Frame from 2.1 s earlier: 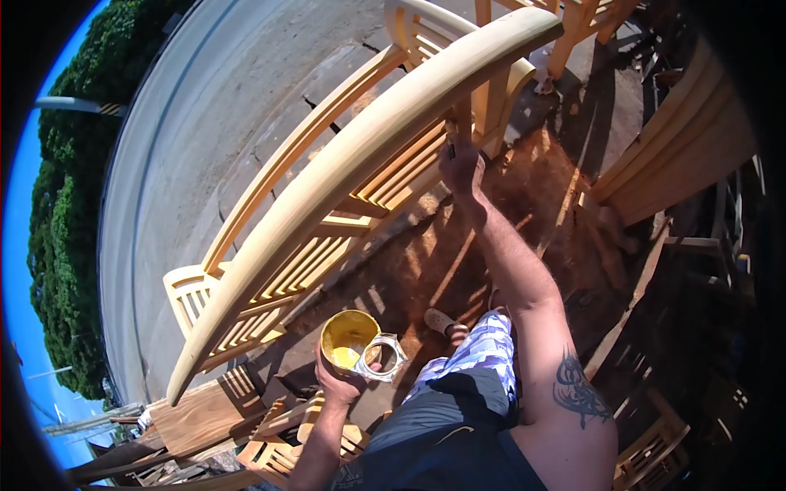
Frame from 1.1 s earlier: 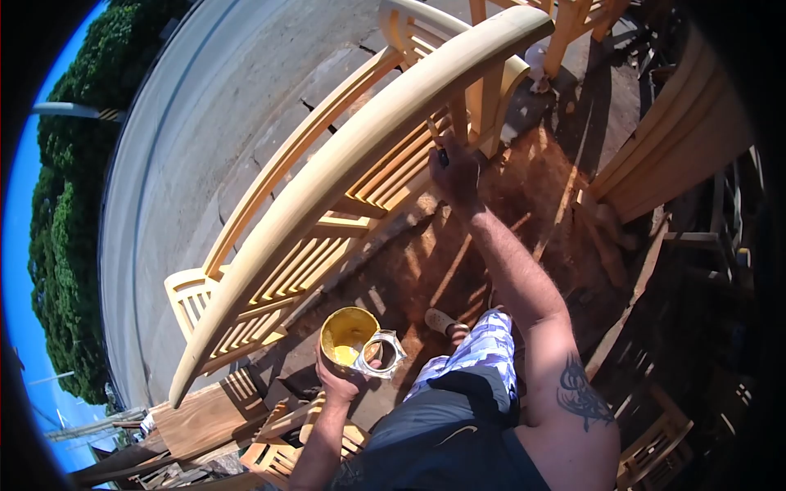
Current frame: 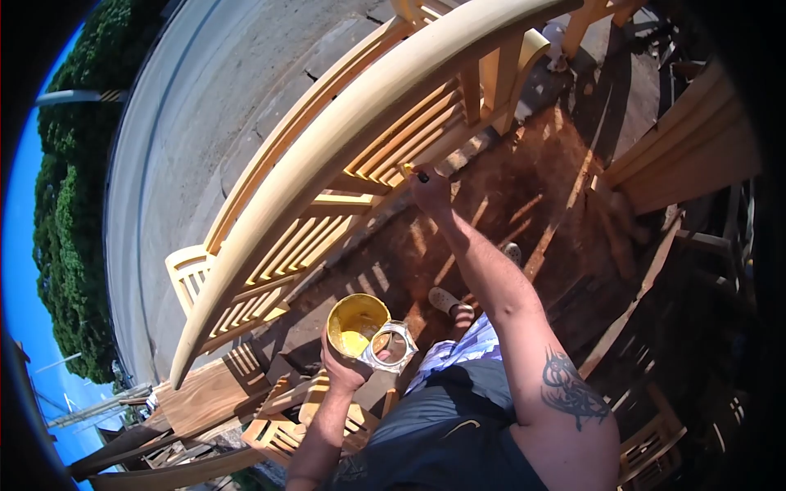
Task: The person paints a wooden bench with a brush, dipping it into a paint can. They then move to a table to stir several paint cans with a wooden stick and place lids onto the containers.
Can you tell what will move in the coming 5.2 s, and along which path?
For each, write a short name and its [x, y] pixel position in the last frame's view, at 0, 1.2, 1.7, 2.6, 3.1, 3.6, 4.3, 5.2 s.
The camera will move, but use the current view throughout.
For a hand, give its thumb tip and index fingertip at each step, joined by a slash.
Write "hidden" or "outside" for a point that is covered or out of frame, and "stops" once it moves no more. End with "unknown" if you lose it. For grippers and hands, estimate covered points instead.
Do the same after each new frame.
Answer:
yellow paint can with ring handle: [360, 327] [606, 366] [664, 379] [648, 458] outside outside outside outside
yellow-handled paintbrush: [414, 172] [610, 338] [658, 411] outside outside outside stops
left hand: [390, 354]/[339, 316] [572, 386]/[595, 330] [634, 386]/[673, 344] [627, 450]/[658, 446] outside outside [669, 416]/[680, 399] [720, 327]/[718, 309]
right hand: [412, 174]/[416, 169] [605, 353]/[605, 355] [663, 445]/[661, 434] outside outside outside outside [664, 422]/[664, 422]

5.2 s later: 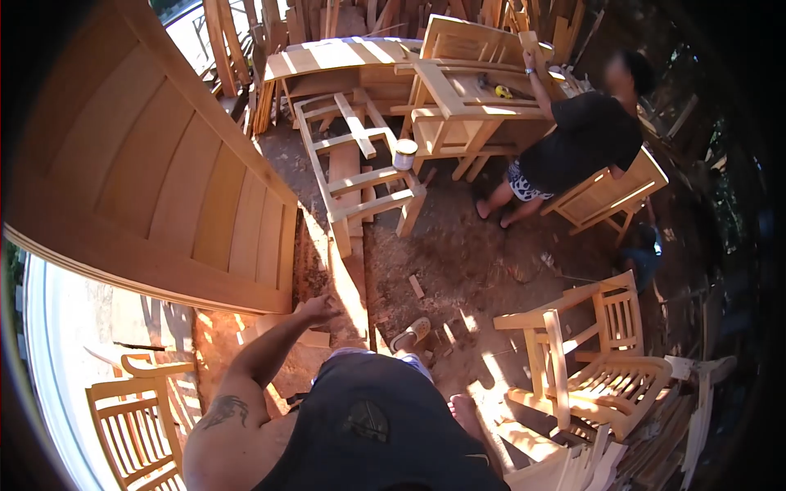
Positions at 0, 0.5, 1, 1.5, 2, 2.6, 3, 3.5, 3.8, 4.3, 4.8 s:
white-labelled varnish can: [404, 155] [404, 155] [405, 150] [403, 157] [448, 172] [512, 226] [549, 227] [564, 229] [567, 294] [492, 395] [482, 458]
round metal can lid: [405, 146] [405, 146] [408, 144] [428, 153] [450, 164] [513, 209] [500, 167] [502, 188] [508, 224] [528, 266] [552, 349]
left hand: [341, 314]/[330, 304] [392, 242]/[380, 228] [406, 161]/[401, 140] [412, 161]/[413, 141] [448, 164]/[457, 150] [504, 210]/[519, 191] [511, 166]/[507, 160] [514, 173]/[512, 183] [524, 223]/[518, 224] [542, 279]/[538, 272] [547, 358]/[559, 355]
right hand: [451, 399]/[450, 400] [507, 335]/[508, 339] [502, 304]/[503, 305] [490, 282]/[487, 284] [471, 282]/[469, 286] [494, 222]/[527, 207] [542, 224]/[582, 209] [557, 230]/[596, 219] [554, 292]/[593, 301] [498, 384]/[500, 409] [493, 446]/[478, 473]

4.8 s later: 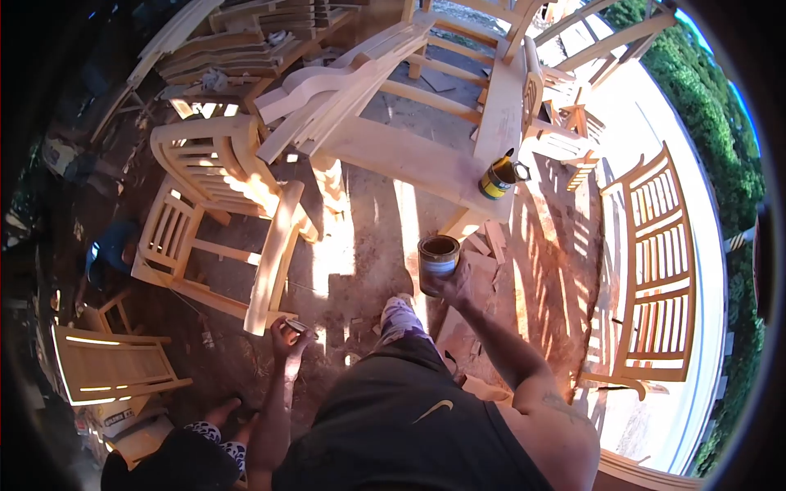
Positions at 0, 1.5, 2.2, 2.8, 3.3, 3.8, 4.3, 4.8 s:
yellow paint can with ring handle: [499, 179] [499, 179] [502, 176] [508, 169] [504, 119] [477, 93] [469, 86] [417, 108]
yellow-handled paintbrush: [506, 160] [498, 162] [505, 166] [510, 159] [511, 101] [485, 74] [479, 90] [489, 108]
white-labelled varnish can: [438, 264] [456, 159] stops
round metal can lid: [292, 330] [415, 164] stops
left hand: [309, 333]/[285, 316] [427, 166]/[407, 141] [507, 186]/[497, 150] [514, 176]/[506, 143] [510, 129]/[504, 87] [488, 105]/[482, 62] [482, 102]/[481, 63] [433, 119]/[410, 87]
right hand: [426, 277]/[453, 250] [503, 156]/[503, 155] [508, 166]/[509, 164] [516, 152]/[519, 152] [518, 104]/[519, 95] [504, 89]/[504, 77] [496, 85]/[494, 89] [526, 114]/[517, 115]

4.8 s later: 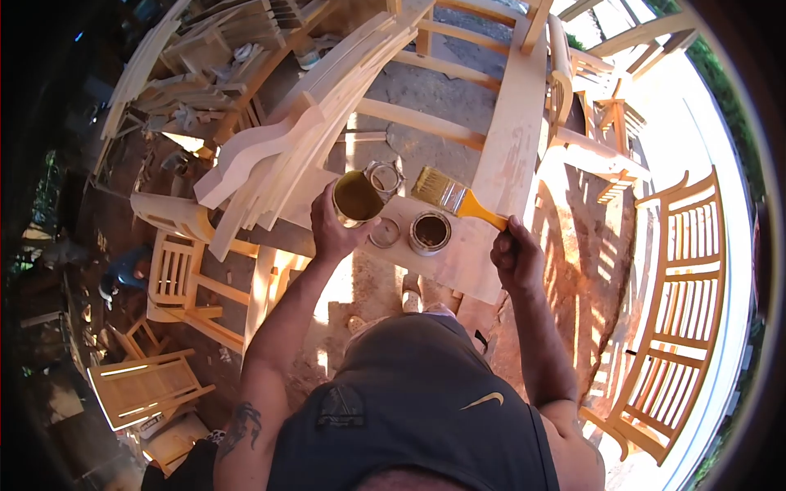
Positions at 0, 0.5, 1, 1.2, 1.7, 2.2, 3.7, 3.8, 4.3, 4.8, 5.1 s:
yellow paint can with ring handle: [356, 198] [343, 212] stops
yellow-handled paintbrush: [458, 199] [462, 235] [451, 236] [444, 237] [461, 232] [454, 227] [438, 223] stops
round metal can lid: [384, 232] [384, 232] [384, 232] [384, 232] [384, 232] [384, 232] hidden hidden [406, 229] hidden hidden
left hand: [375, 220]/[335, 181] [358, 225]/[321, 206] [421, 264]/[397, 222] [436, 249]/[415, 203] [437, 252]/[413, 205] [438, 251]/[412, 204] [400, 240]/[396, 217] [398, 241]/[396, 220] [408, 241]/[394, 213] [336, 219]/[321, 207] [330, 226]/[312, 212]
right hand: [515, 217]/[499, 219] [501, 235]/[493, 233] [477, 242]/[479, 236] [460, 247]/[460, 240] [475, 232]/[476, 228] [466, 212]/[470, 218] [457, 273]/[456, 269] [462, 281]/[461, 277] [442, 276]/[440, 274] [445, 287]/[445, 284] [444, 286]/[444, 282]

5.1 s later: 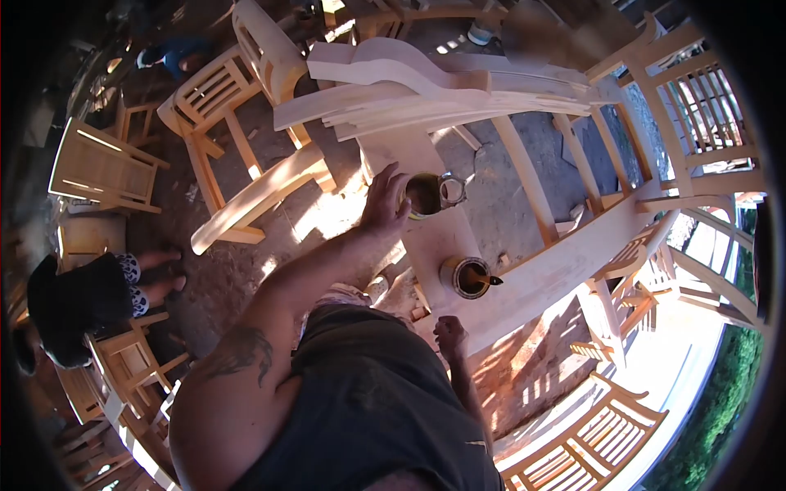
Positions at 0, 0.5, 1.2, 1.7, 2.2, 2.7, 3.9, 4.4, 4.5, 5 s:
yellow paint can with ring handle: [422, 195] [432, 190] [432, 206] [455, 202] [425, 182] [400, 156] stops
left hand: [407, 200]/[405, 175] [436, 212]/[432, 161] [366, 205]/[345, 193] [348, 237]/[340, 230] [436, 186]/[429, 159] [405, 179]/[385, 143] [271, 285]/[266, 277] [217, 352]/[217, 354] [211, 356]/[213, 360] [183, 332]/[186, 332]
right hand: [439, 324]/[441, 319] [427, 298]/[426, 293] [424, 216]/[463, 191] [451, 208]/[496, 195] [452, 199]/[428, 191] [422, 319]/[424, 316] [383, 286]/[385, 278] [337, 295]/[337, 291] [341, 288]/[337, 282] [260, 270]/[266, 270]

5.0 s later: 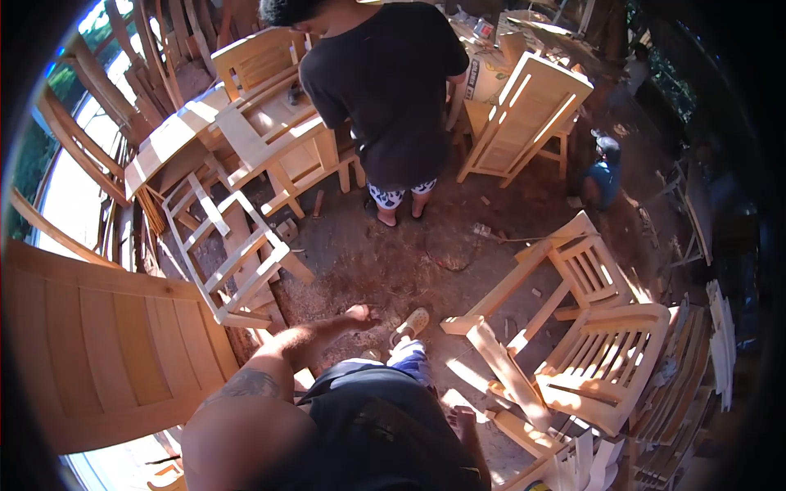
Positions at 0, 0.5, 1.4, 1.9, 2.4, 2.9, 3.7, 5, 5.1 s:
wooden stirring stick: hidden hidden hidden hidden hidden hidden [572, 53] [548, 81] hidden
left hand: [382, 322]/[375, 312] [366, 252]/[358, 252] [458, 189]/[452, 189] [523, 168]/[517, 167] [576, 155]/[575, 149] [609, 94]/[612, 88] [593, 70]/[592, 67] [614, 187]/[611, 195] [615, 189]/[613, 197]
right hand: [454, 405]/[452, 407] [490, 320]/[488, 324] [481, 307]/[484, 305] [555, 268]/[552, 271] [565, 252]/[564, 253] [579, 209]/[579, 210] [584, 174]/[584, 177] [518, 122]/[515, 121] [522, 121]/[519, 118]

